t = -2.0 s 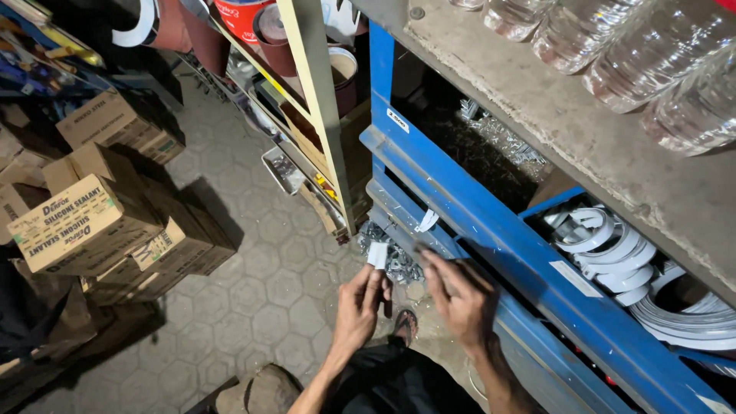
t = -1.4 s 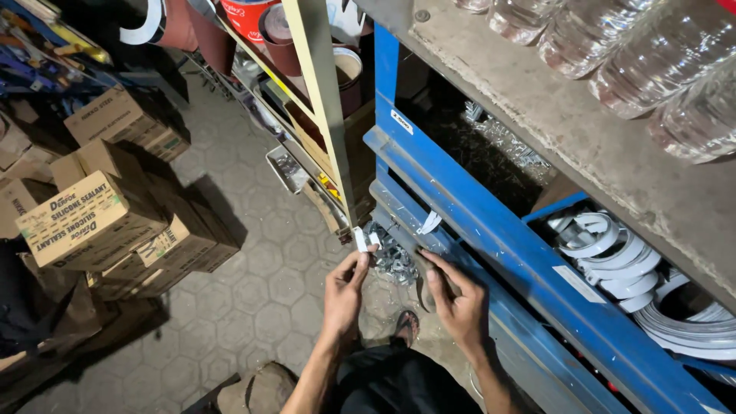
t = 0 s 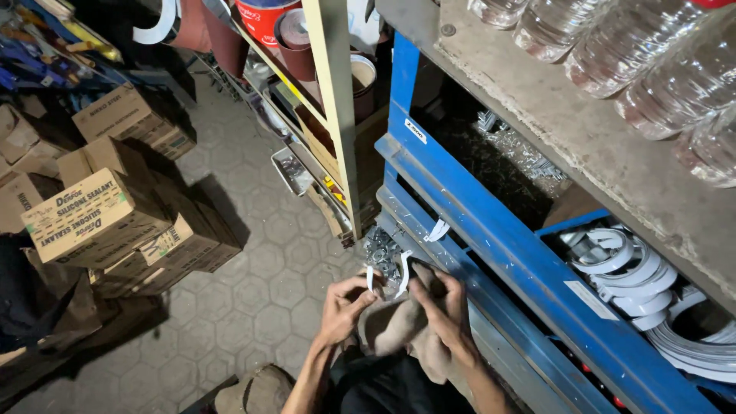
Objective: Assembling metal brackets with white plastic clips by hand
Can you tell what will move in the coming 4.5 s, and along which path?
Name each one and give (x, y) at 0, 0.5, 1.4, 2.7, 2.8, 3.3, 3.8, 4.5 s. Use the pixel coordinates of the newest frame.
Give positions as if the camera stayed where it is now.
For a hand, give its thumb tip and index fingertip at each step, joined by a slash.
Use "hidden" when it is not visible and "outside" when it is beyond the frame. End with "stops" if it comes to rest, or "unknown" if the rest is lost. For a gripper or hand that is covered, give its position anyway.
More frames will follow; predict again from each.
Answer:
grey-brown wiping cloth: (405, 328) (425, 267) (404, 296) (434, 261) (430, 267) (437, 296) (442, 328) (453, 330)
white curved clamp bracket: (389, 276) (403, 290) (390, 271) (391, 290) (393, 280) (378, 210) (409, 128) (408, 126)
left hand: (378, 295)/(381, 288) (389, 304)/(390, 298) (382, 299)/(389, 288) (386, 294)/(398, 298) (385, 289)/(391, 296) (382, 224)/(390, 213) (414, 149)/(415, 131) (439, 229)/(437, 218)
right hand: (435, 320)/(418, 281) (399, 292)/(402, 277) (400, 296)/(402, 277) (404, 274)/(398, 266) (411, 275)/(410, 269) (447, 284)/(452, 264) (450, 297)/(452, 308) (465, 297)/(468, 315)

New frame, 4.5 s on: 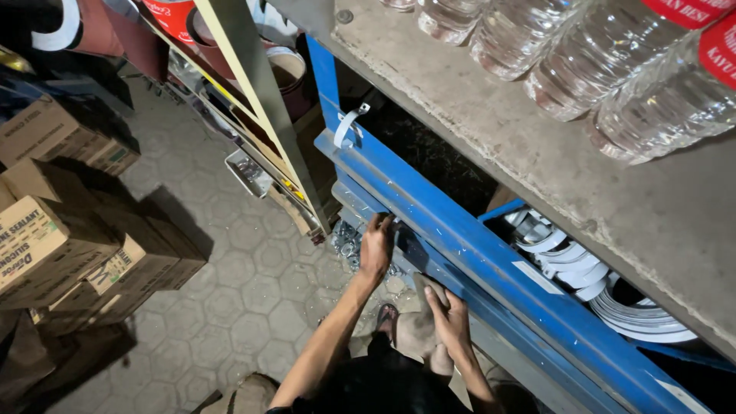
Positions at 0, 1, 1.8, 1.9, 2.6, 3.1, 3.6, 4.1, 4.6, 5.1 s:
grey-brown wiping cloth: (420, 325) (420, 329) (420, 331) (420, 329) (398, 302) (402, 297) (402, 314) (407, 317) (379, 323) (362, 272)
white curved clamp bracket: hidden hidden (403, 237) (403, 237) (402, 233) (400, 234) (392, 246) (393, 255) (350, 249) (331, 264)
left hand: (398, 225)/(395, 215) (398, 235)/(396, 222) (406, 242)/(405, 222) (402, 241)/(404, 220) (401, 237)/(402, 226) (386, 217)/(384, 214) (388, 216)/(386, 209) (378, 226)/(371, 218) (346, 271)/(351, 267) (326, 280)/(329, 276)
right hand: (428, 291)/(433, 309) (425, 295)/(424, 297) (425, 294)/(425, 301) (423, 290)/(424, 295) (404, 236)/(405, 242) (408, 250)/(408, 248) (415, 257)/(415, 257) (406, 272)/(409, 270) (356, 284)/(359, 270) (353, 266)/(357, 253)

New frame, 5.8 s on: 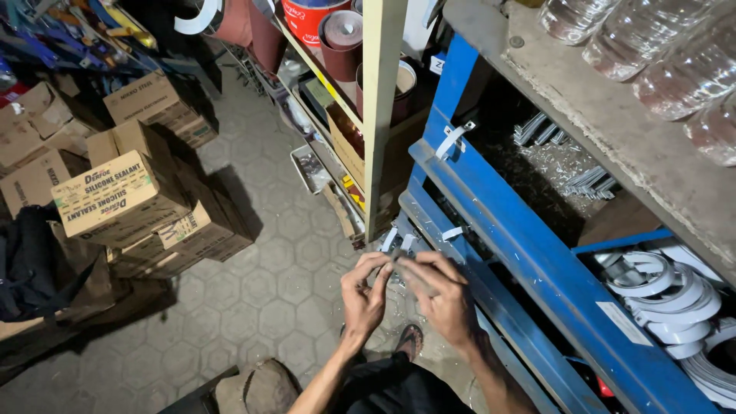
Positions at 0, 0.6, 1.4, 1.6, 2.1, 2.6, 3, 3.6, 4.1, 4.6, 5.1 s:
grey-brown wiping cloth: (420, 278) (446, 280) (432, 257) (435, 268) (438, 278) (423, 322) (436, 283) (424, 333) (425, 326) (423, 324) (433, 296)
white curved clamp bracket: (397, 241) (385, 239) (392, 257) (396, 262) (381, 254) (406, 264) (408, 261) (409, 278) (422, 272) (415, 260) (406, 265)
left hand: (392, 269)/(393, 260) (382, 261)/(384, 254) (376, 261)/(391, 250) (375, 269)/(382, 253) (363, 267)/(365, 253) (394, 289)/(397, 284) (396, 286)/(395, 286) (398, 294)/(396, 293) (408, 287)/(398, 244) (397, 274)/(399, 247) (391, 275)/(406, 262)
right hand: (404, 275)/(402, 258) (432, 271)/(434, 252) (411, 270)/(413, 260) (426, 267)/(433, 256) (431, 271)/(436, 258) (433, 278)/(439, 272) (434, 272)/(441, 259) (420, 299)/(415, 291) (428, 293)/(431, 291) (418, 278)/(421, 277) (435, 270)/(433, 267)

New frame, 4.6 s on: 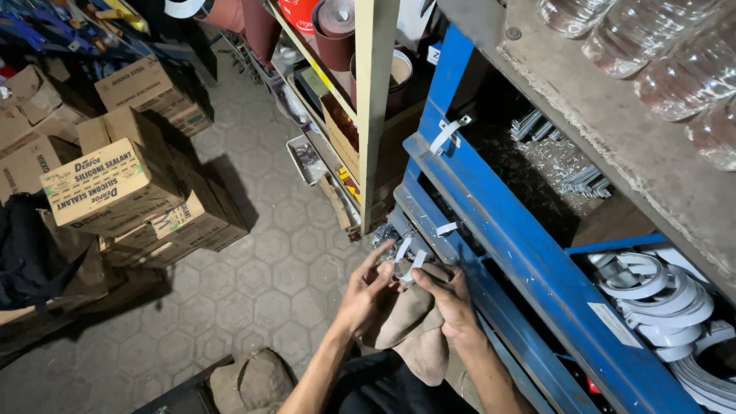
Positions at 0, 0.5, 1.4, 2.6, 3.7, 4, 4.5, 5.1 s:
grey-brown wiping cloth: (416, 322) (428, 294) (446, 286) (465, 326) (471, 320) (470, 319) (457, 320) (442, 277)
white curved clamp bracket: (411, 258) (401, 262) (440, 159) (475, 149) stops
left hand: (392, 271)/(395, 244) (386, 272)/(401, 259) (419, 179)/(434, 140) (455, 232)/(453, 219) (442, 225)/(437, 222) (439, 225)/(437, 224) (437, 224)/(436, 220) (442, 230)/(438, 227)
right hand: (413, 276)/(415, 275) (430, 268)/(428, 265) (436, 284)/(435, 278) (464, 301)/(461, 299) (463, 303)/(460, 302) (462, 302)/(458, 300) (456, 276)/(452, 288) (440, 238)/(438, 238)

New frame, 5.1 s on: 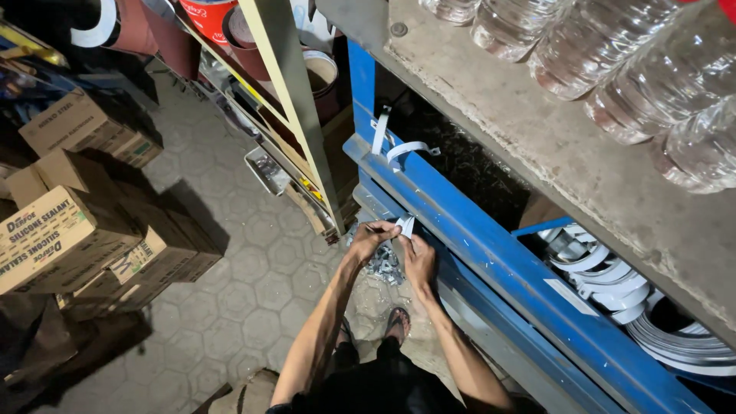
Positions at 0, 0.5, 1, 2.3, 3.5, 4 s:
grey-brown wiping cloth: (412, 276) (403, 279) (414, 279) (408, 288) (401, 304) (406, 307)
white curved clamp bracket: (404, 227) (406, 226) (405, 231) (409, 236) (390, 250) (348, 249)
white curved clamp bracket: (409, 228) (413, 229) (411, 232) (419, 239) stops
left hand: (403, 229)/(400, 226) (390, 223)/(393, 224) (397, 216)/(400, 225) (386, 223)/(391, 230) (379, 241)/(387, 242) (342, 253)/(355, 251)
right hand: (402, 238)/(401, 237) (405, 240)/(405, 242) (406, 242)/(405, 245) (415, 251)/(413, 255) (424, 251)/(416, 255) (417, 247)/(427, 249)

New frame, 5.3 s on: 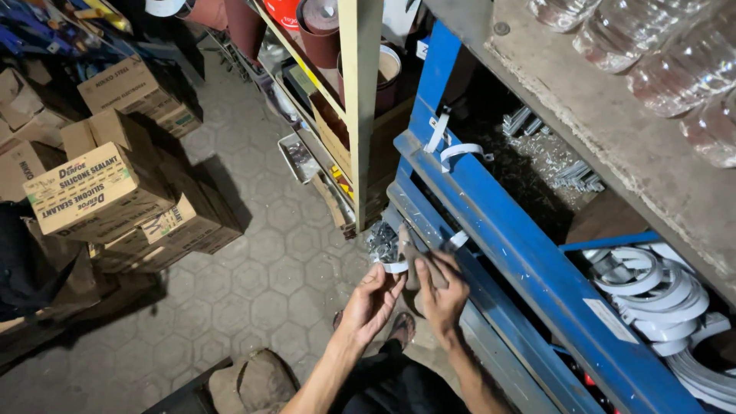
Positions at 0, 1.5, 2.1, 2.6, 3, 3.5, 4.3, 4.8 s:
grey-brown wiping cloth: (419, 270) (442, 267) (415, 283) (414, 314) (421, 309) (393, 323) (428, 330) (444, 347)
white curved clamp bracket: (393, 267) (399, 249) (402, 262) (389, 273) (389, 279) (391, 280) (397, 186) (451, 126)
left hand: (382, 274)/(386, 270) (391, 272)/(389, 277) (392, 281)/(394, 257) (377, 281)/(349, 256) (380, 294)/(381, 289) (374, 303)/(381, 291) (387, 207)/(383, 176) (439, 132)/(434, 137)
right hand: (415, 265)/(422, 256) (426, 259)/(424, 251) (399, 270)/(410, 256) (405, 268)/(405, 257) (420, 252)/(422, 255) (393, 296)/(380, 274) (424, 290)/(420, 286) (442, 301)/(434, 296)

